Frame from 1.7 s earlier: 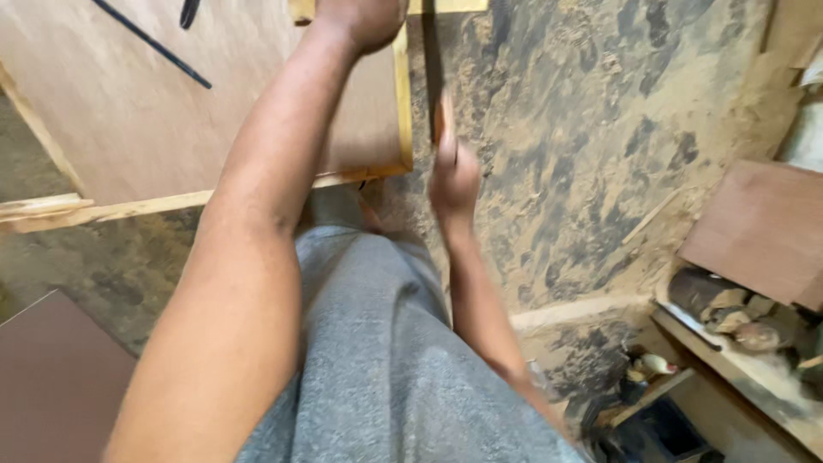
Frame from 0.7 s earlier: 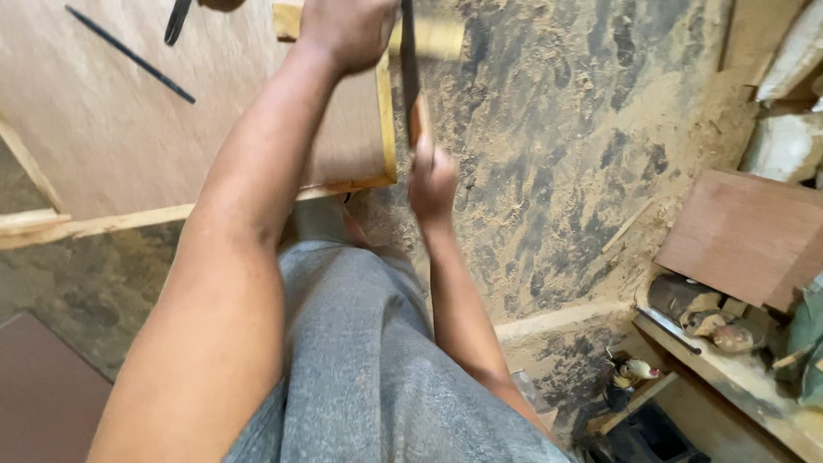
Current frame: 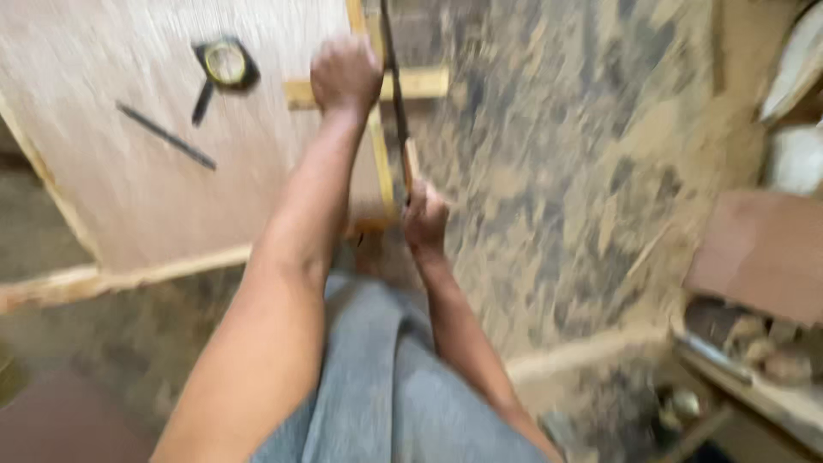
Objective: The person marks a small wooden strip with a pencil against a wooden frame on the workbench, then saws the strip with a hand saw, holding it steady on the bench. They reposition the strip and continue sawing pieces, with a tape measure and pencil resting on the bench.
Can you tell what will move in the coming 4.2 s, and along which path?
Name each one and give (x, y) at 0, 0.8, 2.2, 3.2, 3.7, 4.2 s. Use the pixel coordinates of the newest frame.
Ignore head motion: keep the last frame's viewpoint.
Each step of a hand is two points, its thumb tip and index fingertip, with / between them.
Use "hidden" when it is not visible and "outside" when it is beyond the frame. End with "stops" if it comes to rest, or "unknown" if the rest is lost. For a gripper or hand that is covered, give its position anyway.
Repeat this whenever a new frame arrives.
hand saw with orange handle: (399, 109) (404, 165) (412, 165) (418, 159) (413, 142) (413, 135)
right hand: (419, 183)/(407, 205) (426, 249)/(418, 271) (436, 255)/(431, 276) (446, 235)/(439, 257) (443, 220)/(437, 234) (439, 217)/(437, 230)

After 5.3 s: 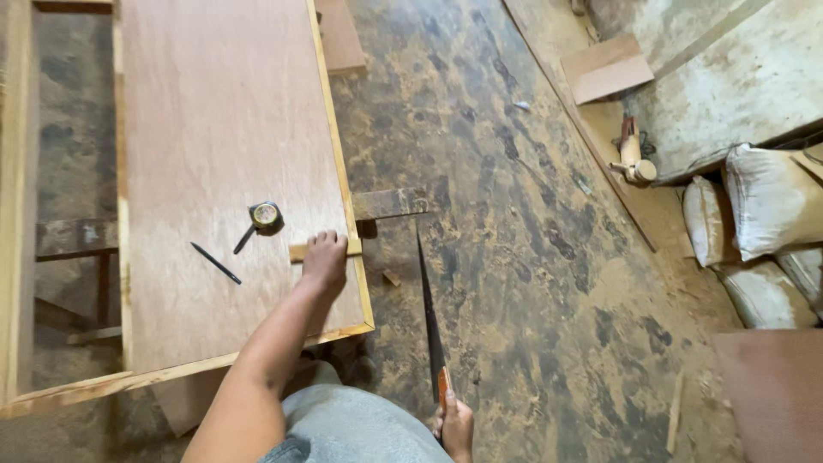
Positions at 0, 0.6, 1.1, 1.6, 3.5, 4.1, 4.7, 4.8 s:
hand saw with orange handle: (432, 334) (400, 286) (365, 282) (366, 309) hidden (313, 238) stops
yellowish wooden strip: (324, 251) (304, 342) (236, 298) (231, 148) hidden hidden hidden hidden
orange-toned wooden strip: hidden hidden hidden hidden (338, 305) (324, 415) (216, 433) (192, 419)
left hand: (342, 260)/(345, 244) (317, 350)/(326, 334) (251, 301)/(262, 288) (264, 196)/(268, 172) (340, 307)/(346, 286) (327, 421)/(338, 413) (249, 431)/(251, 424) (229, 411)/(228, 406)
right hand: (454, 385)/(441, 408) (439, 340)/(436, 363) (399, 349)/(386, 370) (379, 396)/(371, 415) (342, 451)/(349, 442) (355, 433)/(365, 425) (262, 447)/(257, 427) (239, 426)/(229, 408)

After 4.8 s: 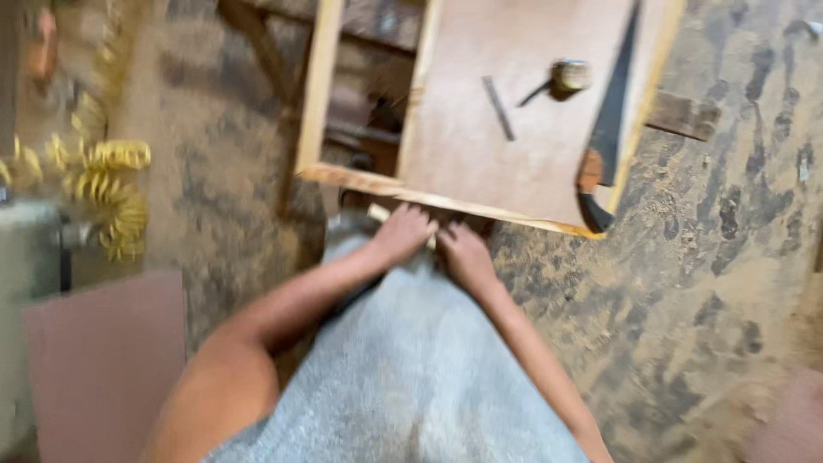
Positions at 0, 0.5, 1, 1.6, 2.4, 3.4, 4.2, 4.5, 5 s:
orange-toned wooden strip: (403, 226) (369, 173) (354, 183) (354, 188) (365, 190) (383, 201) (386, 206) (384, 206) (396, 202)
black pencil: (499, 108) (499, 108) (499, 108) (499, 108) (499, 108) (480, 131) (446, 160) (454, 169) (461, 172)
left hand: (430, 234)/(429, 229) (332, 132)/(314, 122) (324, 138)/(333, 145) (311, 151)/(316, 155) (374, 201)/(369, 191) (400, 214)/(385, 203) (400, 214)/(390, 208) (399, 213)/(388, 207) (408, 205)/(396, 209)
right hand: (440, 250)/(438, 233) (407, 192)/(404, 176) (393, 197)/(390, 178) (398, 203)/(391, 182) (394, 197)/(393, 181) (493, 155)/(491, 150) (457, 172)/(450, 175) (458, 177)/(453, 187) (470, 179)/(462, 186)

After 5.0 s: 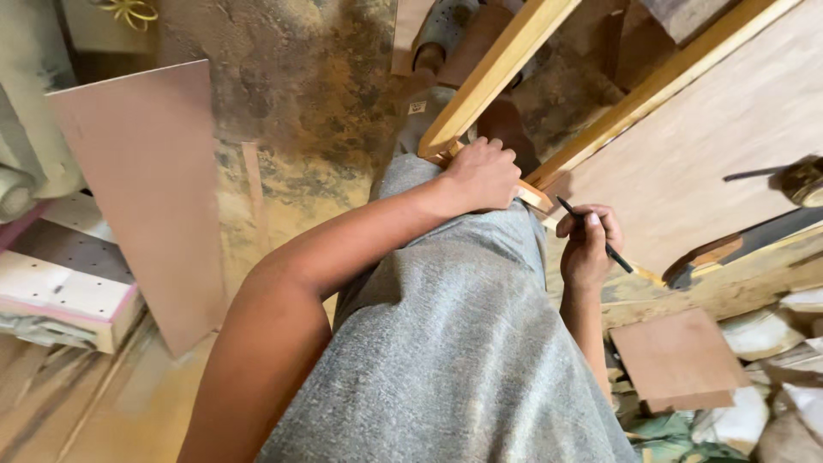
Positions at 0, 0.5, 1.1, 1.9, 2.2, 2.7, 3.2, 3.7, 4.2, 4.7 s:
orange-toned wooden strip: (502, 176) (512, 179) (510, 184) (516, 175) (514, 175) (493, 175) (484, 176) (483, 171) stops
black pencil: (594, 234) (602, 236) (597, 243) (601, 240) (605, 241) (597, 244) (579, 200) (570, 173) (559, 168) (561, 167)
left hand: (513, 192)/(498, 182) (521, 190)/(506, 180) (515, 190)/(494, 187) (531, 193)/(514, 178) (531, 195)/(512, 179) (508, 194)/(492, 178) (489, 189)/(477, 167) (479, 181)/(476, 156) (476, 175)/(474, 151) (475, 175)/(474, 149)
right hand: (594, 216)/(580, 212) (603, 218)/(589, 214) (598, 223)/(585, 219) (602, 221)/(590, 217) (606, 222)/(594, 218) (592, 228)/(578, 214) (532, 189)/(532, 189) (524, 168)/(525, 172) stops

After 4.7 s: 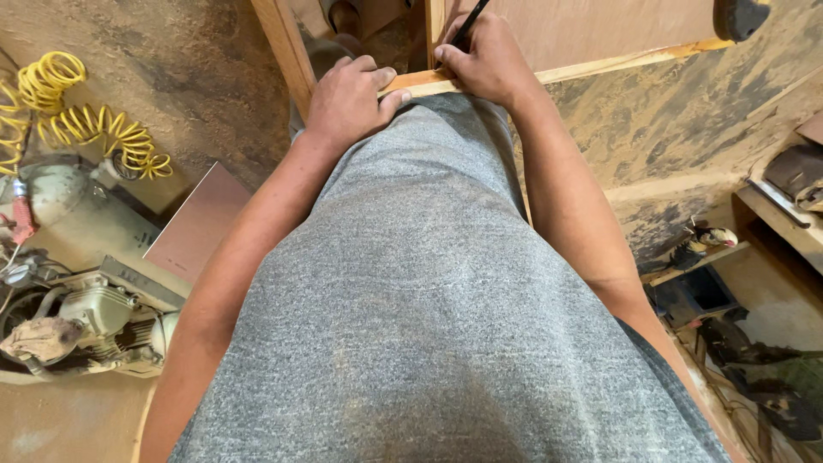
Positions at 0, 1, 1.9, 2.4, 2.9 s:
hand saw with orange handle: (739, 18) outside outside outside outside
orange-toned wooden strip: (409, 85) (492, 64) outside outside outside
black pencil: (468, 22) outside stops
left hand: (405, 99)/(390, 76) (491, 86)/(489, 53) outside outside outside
right hand: (438, 51)/(445, 52) outside (704, 49)/(693, 65) (751, 60)/(736, 75) (818, 11)/(784, 28)

